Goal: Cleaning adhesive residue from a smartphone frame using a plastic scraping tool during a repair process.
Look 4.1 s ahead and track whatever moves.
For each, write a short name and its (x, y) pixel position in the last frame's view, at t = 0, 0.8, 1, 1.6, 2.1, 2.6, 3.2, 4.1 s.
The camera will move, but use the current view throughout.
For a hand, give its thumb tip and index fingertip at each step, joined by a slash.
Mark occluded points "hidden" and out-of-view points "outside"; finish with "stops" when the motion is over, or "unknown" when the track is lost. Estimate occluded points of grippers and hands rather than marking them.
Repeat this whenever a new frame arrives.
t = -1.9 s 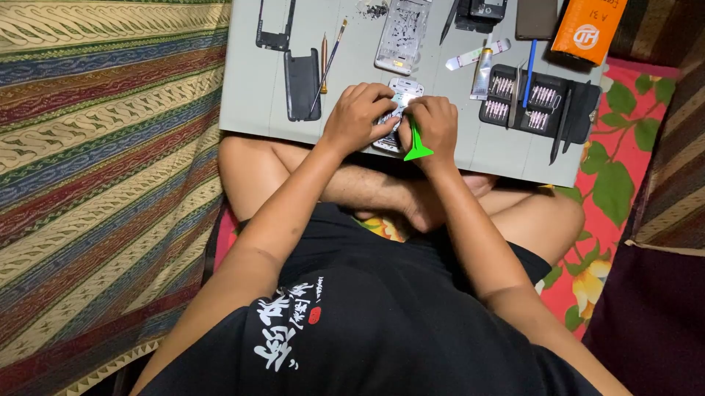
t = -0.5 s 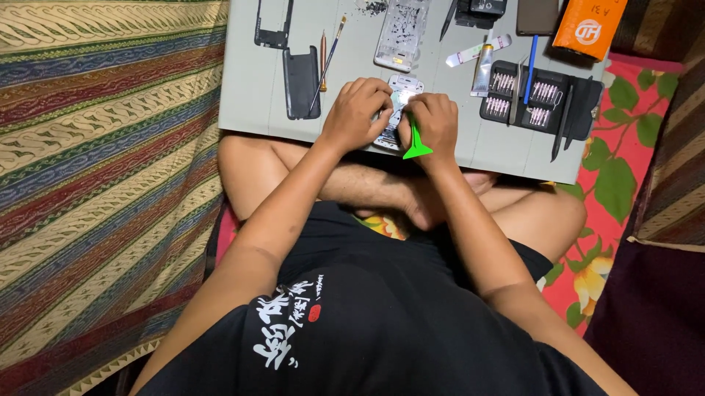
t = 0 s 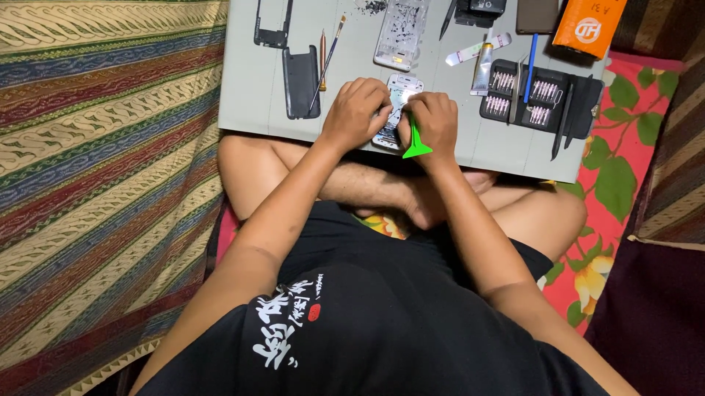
left hand: (391, 105)/(383, 108) (393, 108)/(389, 108) (392, 106)/(387, 107) (393, 111)/(394, 93) (394, 112)/(393, 101) (394, 113)/(394, 101) (394, 112)/(391, 107) (396, 110)/(385, 107)

